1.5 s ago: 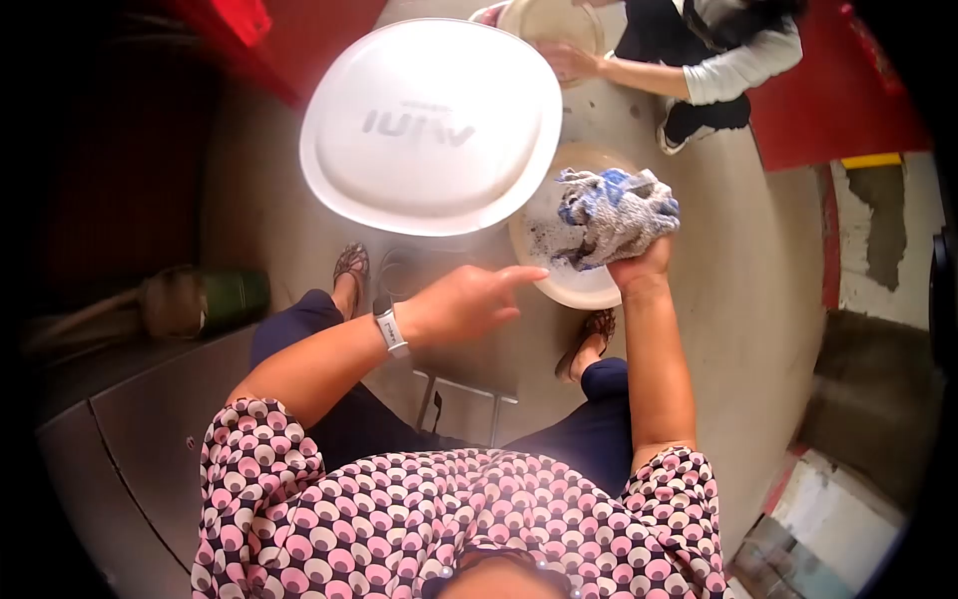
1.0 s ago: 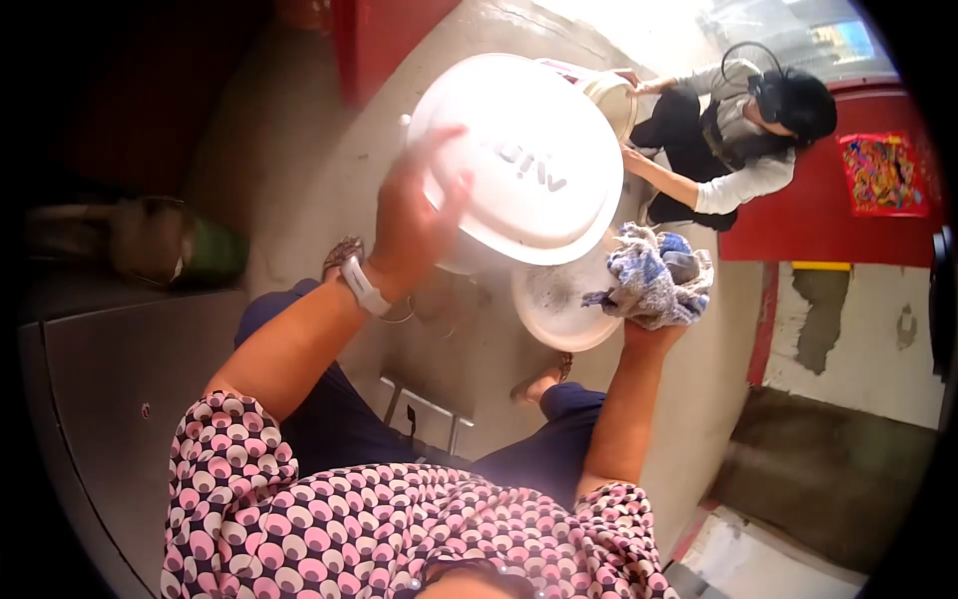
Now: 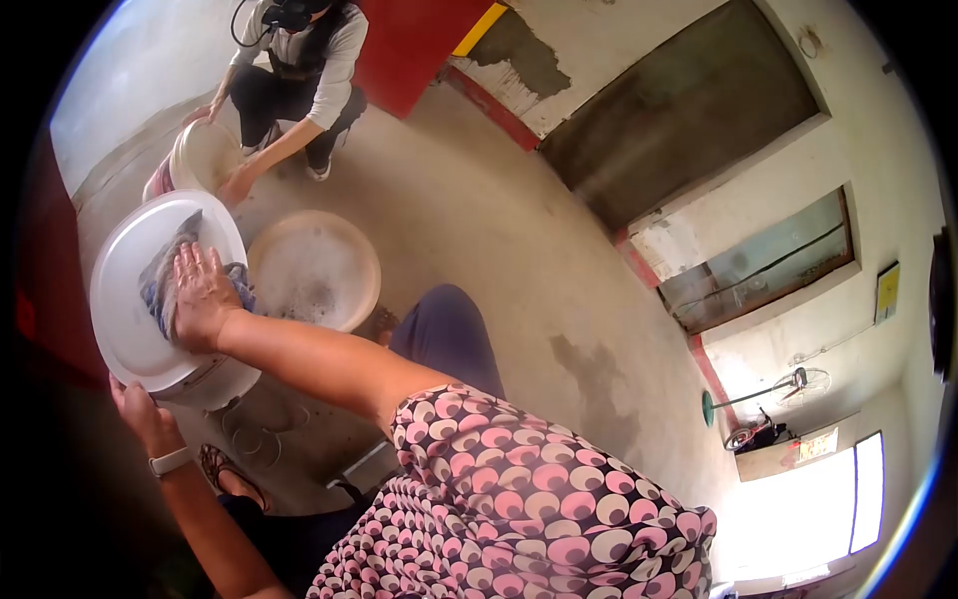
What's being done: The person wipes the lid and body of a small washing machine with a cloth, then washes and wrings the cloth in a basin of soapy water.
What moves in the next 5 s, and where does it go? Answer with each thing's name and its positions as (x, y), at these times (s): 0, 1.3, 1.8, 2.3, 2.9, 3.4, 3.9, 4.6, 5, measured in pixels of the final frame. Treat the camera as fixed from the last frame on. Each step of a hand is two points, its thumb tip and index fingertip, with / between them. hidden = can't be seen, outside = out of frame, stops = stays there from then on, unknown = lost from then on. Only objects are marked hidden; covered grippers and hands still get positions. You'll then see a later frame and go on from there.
blue and grey cloth: (180, 282) (137, 314) (145, 374) (168, 346) (104, 342) (190, 240) (200, 314) (132, 367) (168, 265)
left hand: (134, 372)/(117, 357) (124, 406)/(126, 402) (123, 414)/(127, 395) (121, 424)/(125, 400) (135, 411)/(127, 404) (146, 406)/(127, 398) (144, 410)/(124, 408) (120, 417)/(119, 403) (147, 392)/(124, 398)
right hand: (177, 308)/(178, 255) (128, 318)/(117, 284) (152, 399)/(125, 361) (179, 353)/(148, 321) (104, 362)/(89, 337) (182, 232)/(184, 216) (210, 329)/(196, 287) (132, 392)/(108, 354) (168, 269)/(152, 245)

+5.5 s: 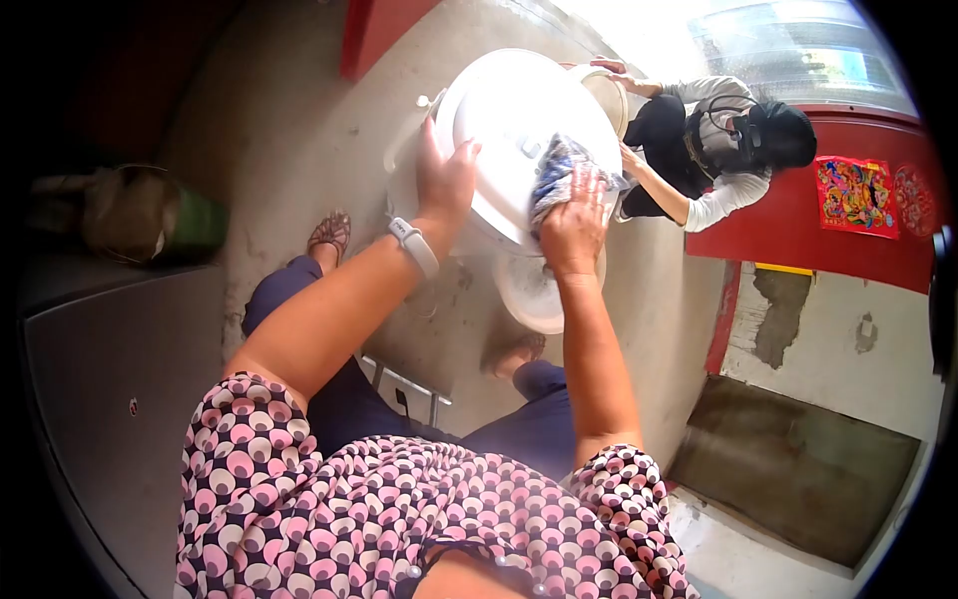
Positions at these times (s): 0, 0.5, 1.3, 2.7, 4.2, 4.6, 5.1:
blue and grey cloth: (566, 177) (466, 109) (600, 173) (561, 267) (530, 279) (511, 294) (500, 302)
left hand: (476, 134)/(443, 108) (416, 118)/(437, 111) (459, 121)/(447, 89) (511, 206)/(531, 180) (520, 209)/(540, 178) (514, 209)/(530, 175) (516, 205)/(531, 170)
right hand: (561, 194)/(582, 162) (438, 121)/(452, 82) (607, 167)/(621, 156) (573, 255)/(595, 248) (537, 261)/(556, 254) (527, 273)/(532, 263) (519, 274)/(526, 268)

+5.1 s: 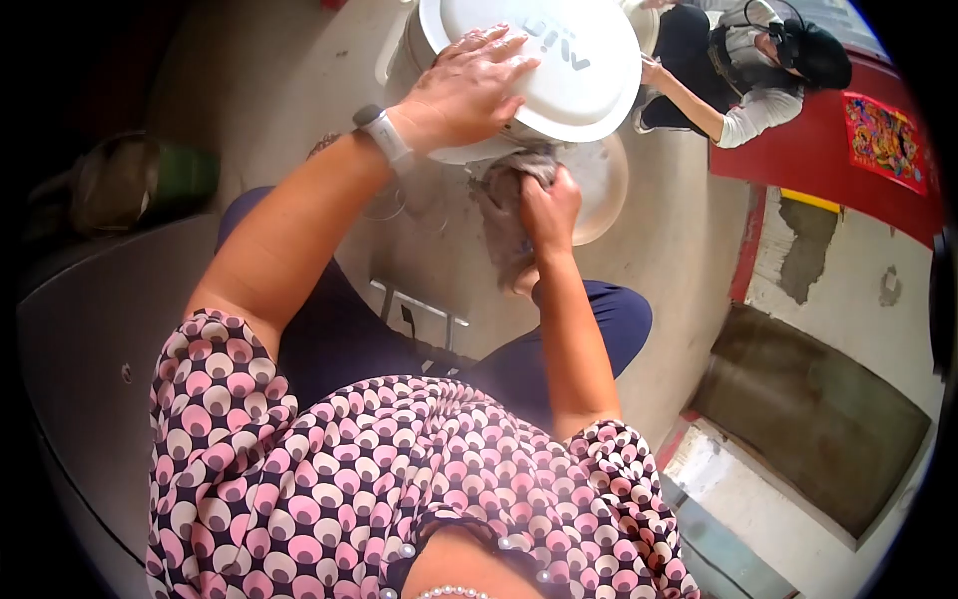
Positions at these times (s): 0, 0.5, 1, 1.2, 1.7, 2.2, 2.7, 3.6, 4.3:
blue and grey cloth: (510, 202) (499, 184) (500, 211) (470, 169) (486, 180) (427, 149) (448, 176) (407, 97) (395, 9)
left hand: (518, 87)/(533, 49) (516, 89)/(535, 53) (394, 29)/(400, 16) (384, 58)/(387, 51) (403, 59)/(402, 44) (409, 60)/(407, 53) (428, 186)/(427, 158) (402, 86)/(389, 90) (391, 16)/(399, 9)
right hand: (530, 169)/(538, 164) (518, 157)/(521, 148) (518, 186)/(534, 172) (493, 135)/(498, 129) (520, 146)/(522, 141) (461, 113)/(467, 103) (467, 157)/(478, 141) (539, 64)/(562, 43) (540, 62)/(563, 42)

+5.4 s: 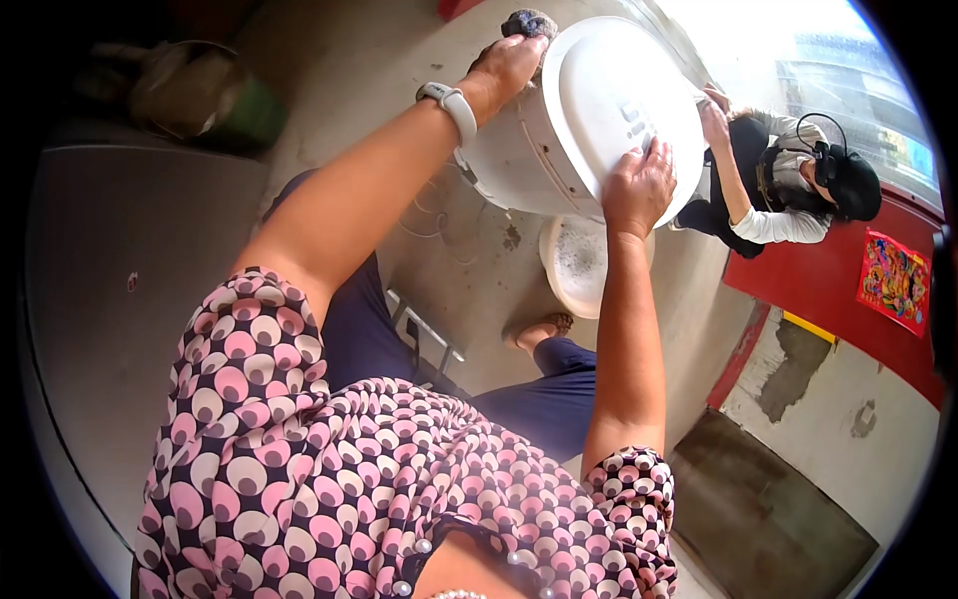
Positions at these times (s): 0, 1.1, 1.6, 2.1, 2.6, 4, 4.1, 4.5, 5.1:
blue and grey cloth: (524, 36) (512, 65) (524, 44) (505, 115) (491, 75) (540, 175) (548, 179) (589, 176) (650, 113)
left hand: (540, 38)/(539, 49) (539, 76)/(533, 88) (539, 37)/(541, 51) (535, 127)/(532, 135) (519, 64)/(513, 76) (583, 198)/(568, 185) (586, 200)/(572, 195) (613, 191)/(607, 177) (572, 46)/(561, 5)

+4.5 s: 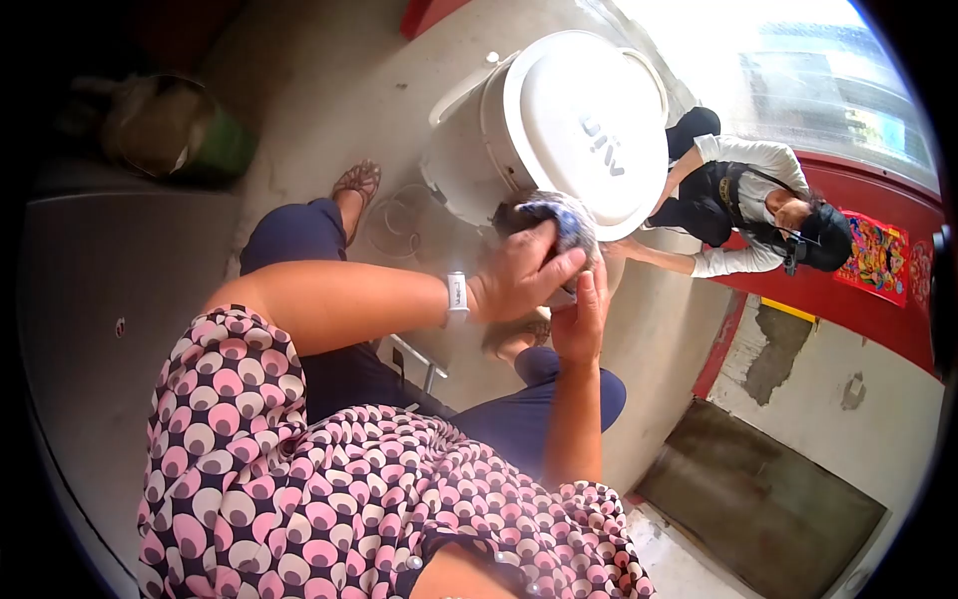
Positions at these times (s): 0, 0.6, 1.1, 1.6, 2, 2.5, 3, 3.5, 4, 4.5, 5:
blue and grey cloth: (549, 229) (607, 156) (593, 39) (675, 148) (619, 159) (582, 59) (593, 42) (669, 149) (647, 183) (654, 175) (652, 159)
left hand: (571, 246)/(566, 227) (528, 98)/(517, 55) (536, 106)/(532, 63) (541, 116)/(531, 65) (545, 114)/(529, 66) (541, 91)/(534, 68) (579, 169)/(592, 115) (569, 189)/(583, 140) unknown
right hand: (593, 262)/(590, 230) (585, 179)/(608, 146) (562, 57)/(580, 26) (667, 148)/(687, 148) (591, 186)/(622, 168) (542, 76)/(565, 42) (588, 47)/(599, 28) (662, 151)/(679, 152) (617, 204)/(651, 206) (617, 190)/(656, 190) (617, 152)/(663, 164)

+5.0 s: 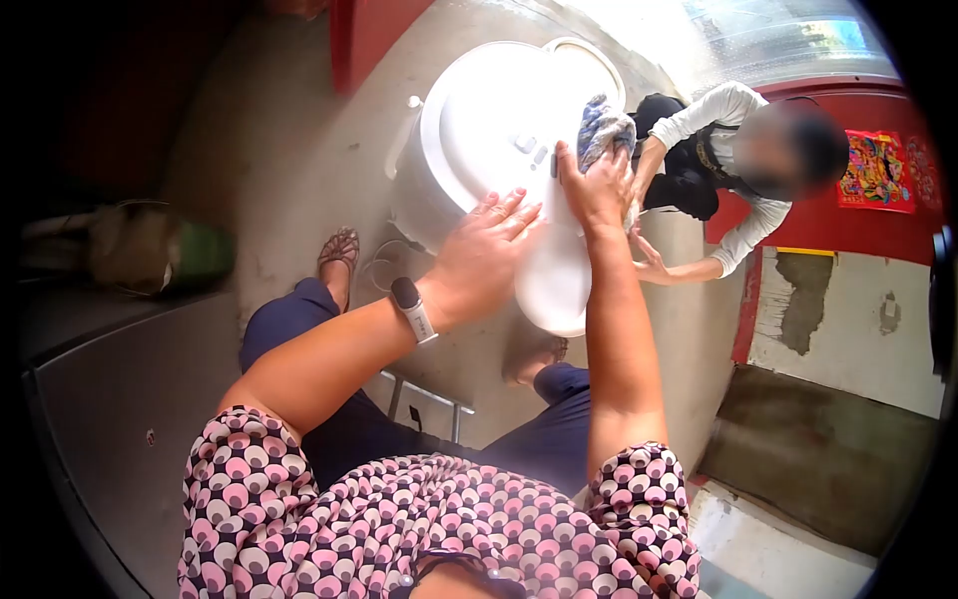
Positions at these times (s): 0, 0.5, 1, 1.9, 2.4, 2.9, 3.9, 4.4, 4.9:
blue and grey cloth: (605, 138) (598, 130) (522, 121) (600, 134) (590, 240) (539, 273) (608, 289) (605, 257) (623, 256)
left hand: (523, 244)/(542, 213) (530, 239)/(543, 210) (527, 247)/(545, 216) (513, 305)/(540, 270) (515, 298)/(541, 265) (514, 242)/(522, 216) (558, 226)/(568, 201) (560, 236)/(571, 214) (554, 240)/(571, 217)
right hand: (562, 143)/(620, 139) (554, 151)/(606, 132) (490, 158)/(514, 128) (606, 155)/(615, 151) (563, 260)/(597, 245) (501, 327)/(523, 295) (615, 299)/(603, 282) (609, 260)/(611, 242) (638, 254)/(639, 233)

